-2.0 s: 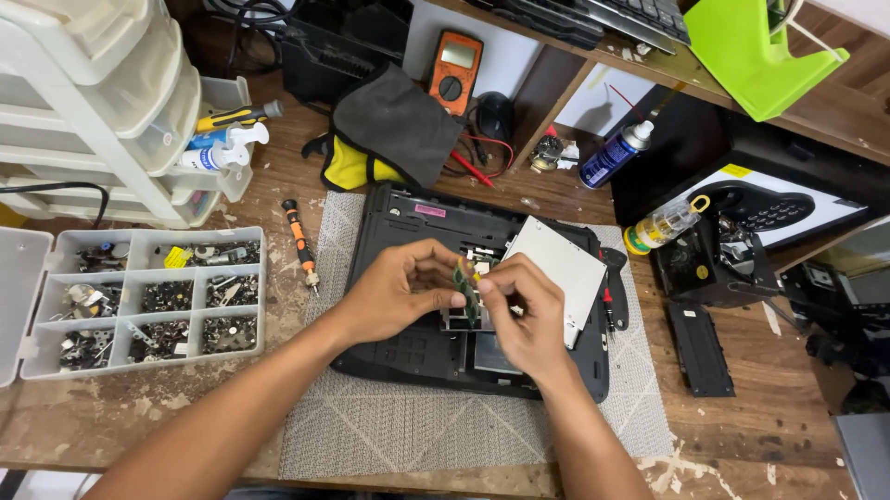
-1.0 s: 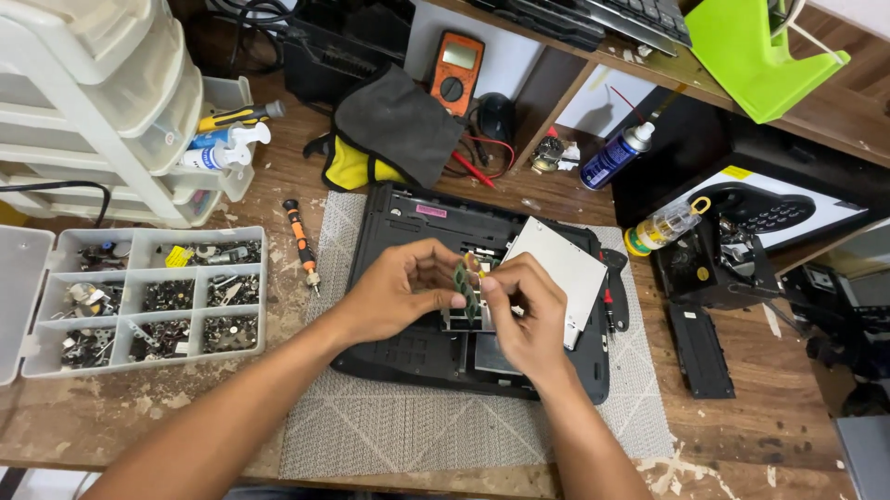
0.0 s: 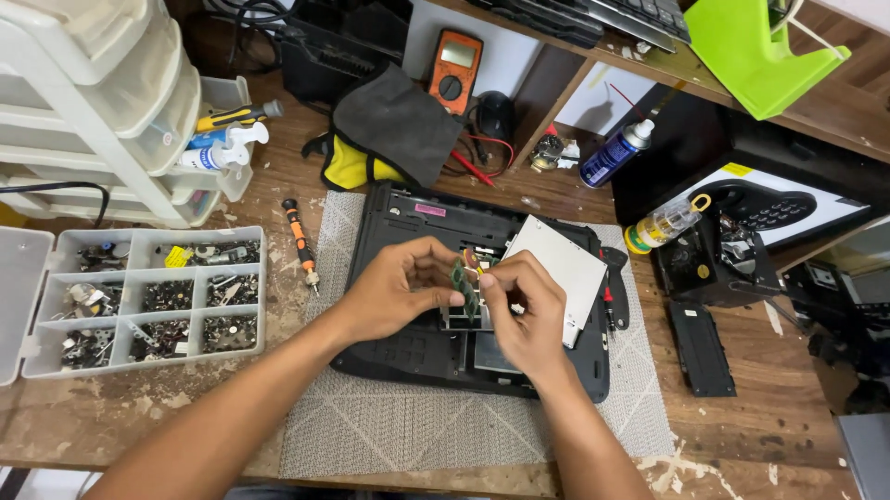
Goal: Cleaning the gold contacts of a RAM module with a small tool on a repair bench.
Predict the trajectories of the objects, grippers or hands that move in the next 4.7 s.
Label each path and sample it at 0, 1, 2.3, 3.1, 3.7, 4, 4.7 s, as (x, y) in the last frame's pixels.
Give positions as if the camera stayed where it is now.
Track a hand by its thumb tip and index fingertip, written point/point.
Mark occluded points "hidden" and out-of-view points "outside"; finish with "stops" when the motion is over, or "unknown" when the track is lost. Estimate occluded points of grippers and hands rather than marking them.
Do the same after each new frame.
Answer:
green RAM module: (464, 290) (456, 281) (424, 237) (443, 258) (440, 254) (445, 260) (446, 266)
small yellow-handled cleaning tool: (480, 272) (463, 285) (487, 276) (466, 291) (467, 288) (462, 294) (464, 282)
left hand: (465, 298)/(466, 265) (464, 300)/(462, 265) (417, 231)/(423, 209) (434, 248)/(453, 221) (430, 248)/(447, 221) (437, 256)/(450, 226) (441, 256)/(459, 229)
right hand: (486, 272)/(478, 284) (466, 286)/(464, 293) (488, 278)/(489, 291) (468, 290)/(466, 286) (468, 282)/(463, 282) (462, 290)/(457, 290) (466, 282)/(466, 279)

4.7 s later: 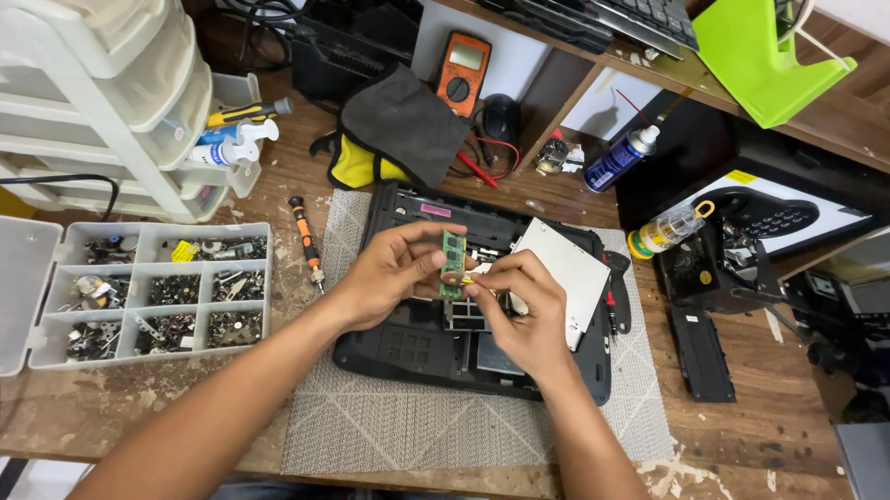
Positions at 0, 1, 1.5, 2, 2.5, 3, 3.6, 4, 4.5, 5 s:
green RAM module: (452, 265) (454, 265) (454, 268) (452, 268) (456, 276) (455, 275) (457, 281) stops
small yellow-handled cleaning tool: (470, 282) (479, 278) (469, 284) (496, 279) (478, 275) (486, 273) (477, 278) (498, 280) (486, 275) (509, 273)
left hand: (447, 255)/(465, 229) (446, 254)/(466, 229) (449, 259)/(465, 231) (447, 256)/(466, 228) (450, 265)/(469, 236) (450, 263)/(469, 233) (454, 278)/(468, 240) stops
right hand: (472, 281)/(472, 278) (481, 278)/(486, 276) (470, 284)/(472, 282) (491, 276)/(497, 275) (480, 275)/(485, 279) (487, 271)/(494, 282) (476, 277)/(487, 285) (489, 272)/(499, 278) (483, 272)/(496, 282) (503, 265)/(510, 272)

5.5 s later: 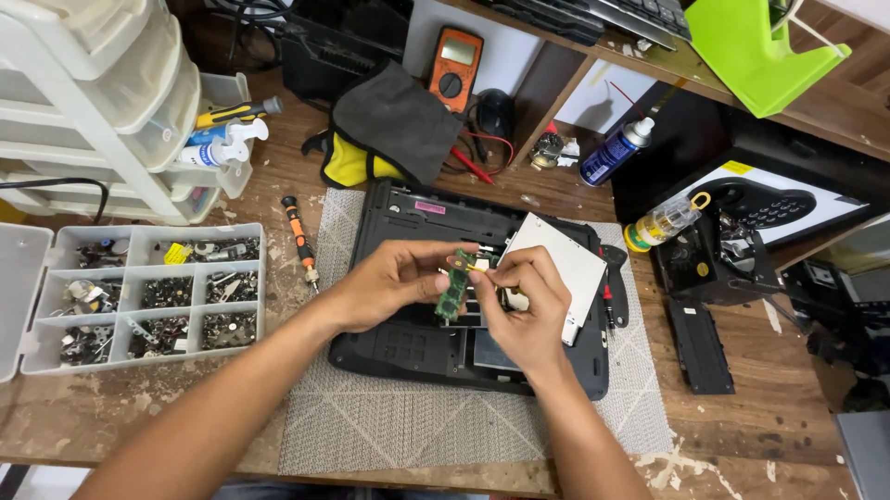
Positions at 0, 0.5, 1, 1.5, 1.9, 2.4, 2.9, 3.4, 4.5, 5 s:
small yellow-handled cleaning tool: (477, 271) (505, 268) (502, 273) (505, 274) (504, 274) (505, 276) (490, 277) (491, 276) (482, 276) (490, 281)
right hand: (475, 268)/(490, 284) (495, 260)/(505, 268) (491, 262)/(503, 277) (495, 261)/(511, 281) (492, 263)/(506, 285) (492, 263)/(507, 283) (481, 269)/(499, 288) (484, 264)/(501, 285) (477, 268)/(495, 290) (478, 270)/(495, 289)

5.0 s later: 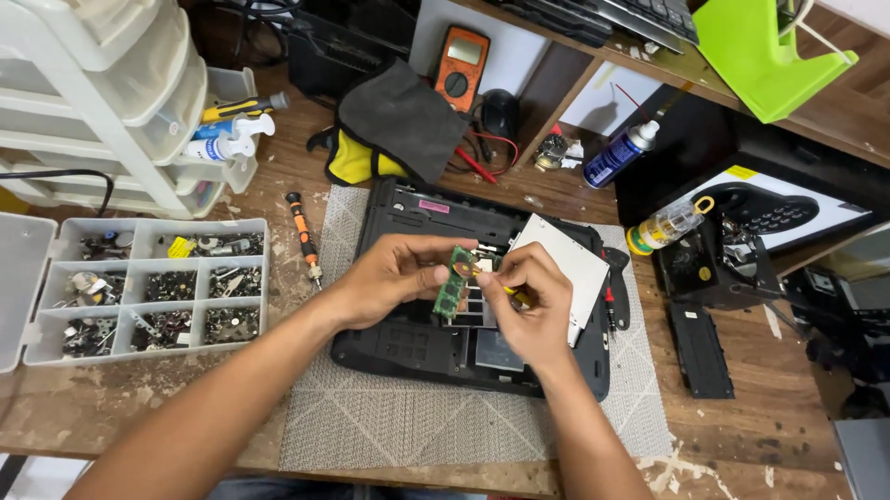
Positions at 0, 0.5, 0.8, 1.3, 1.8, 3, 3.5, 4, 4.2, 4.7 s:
green RAM module: (453, 283) (454, 282) (453, 283) (451, 278) (451, 274) (450, 268) (449, 270) (451, 277) (448, 263) (446, 253)
small yellow-handled cleaning tool: (494, 281) (495, 280) (492, 280) (483, 287) (491, 285) (487, 289) (485, 295) (479, 300) (488, 296) (474, 282)
left hand: (447, 272)/(467, 242) (446, 272)/(467, 244) (445, 270)/(466, 243) (446, 263)/(468, 237) (446, 260)/(468, 236) (442, 258)/(461, 234) (445, 259)/(465, 232) (448, 261)/(469, 236) (437, 254)/(456, 230) (433, 243)/(448, 221)
right hand: (482, 270)/(499, 289) (483, 268)/(499, 287) (480, 269)/(498, 289) (473, 280)/(494, 298) (478, 275)/(497, 293) (471, 277)/(491, 296) (473, 284)/(496, 304) (464, 289)/(491, 306) (475, 286)/(497, 302) (472, 279)/(486, 292)

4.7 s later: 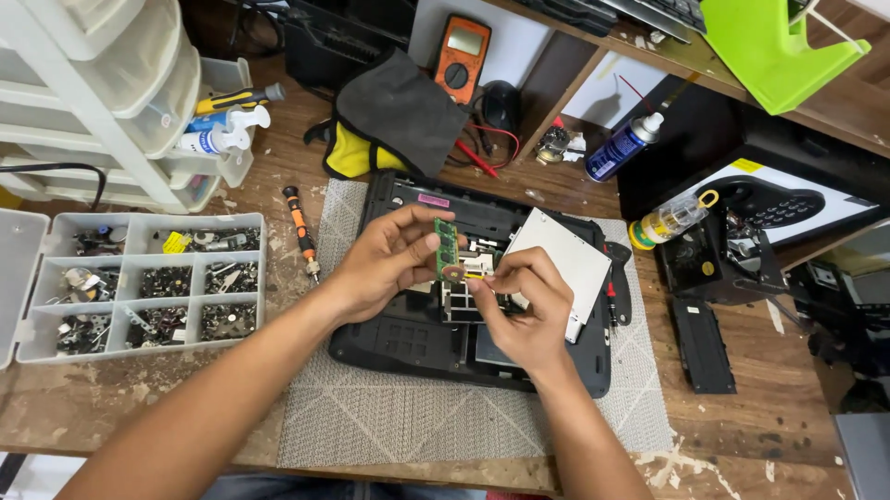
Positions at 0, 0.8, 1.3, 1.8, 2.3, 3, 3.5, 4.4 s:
green RAM module: (446, 249) (444, 245) (446, 240) (448, 241) (450, 248) (455, 253) (454, 257) (463, 264)
small yellow-handled cleaning tool: (476, 278) (476, 274) (494, 274) (496, 271) (493, 267) (505, 269) (493, 277) (493, 275)
left hand: (434, 238)/(449, 216) (436, 234)/(450, 212) (443, 247)/(428, 218) (442, 249)/(422, 223) (449, 258)/(429, 231) (450, 261)/(432, 231) (460, 271)/(444, 225) (464, 278)/(456, 221)
right hand: (473, 275)/(488, 288) (470, 272)/(487, 284) (483, 262)/(487, 269) (484, 260)/(490, 265) (484, 256)/(487, 261) (492, 256)/(495, 262) (479, 263)/(484, 268) (476, 261)/(480, 266)

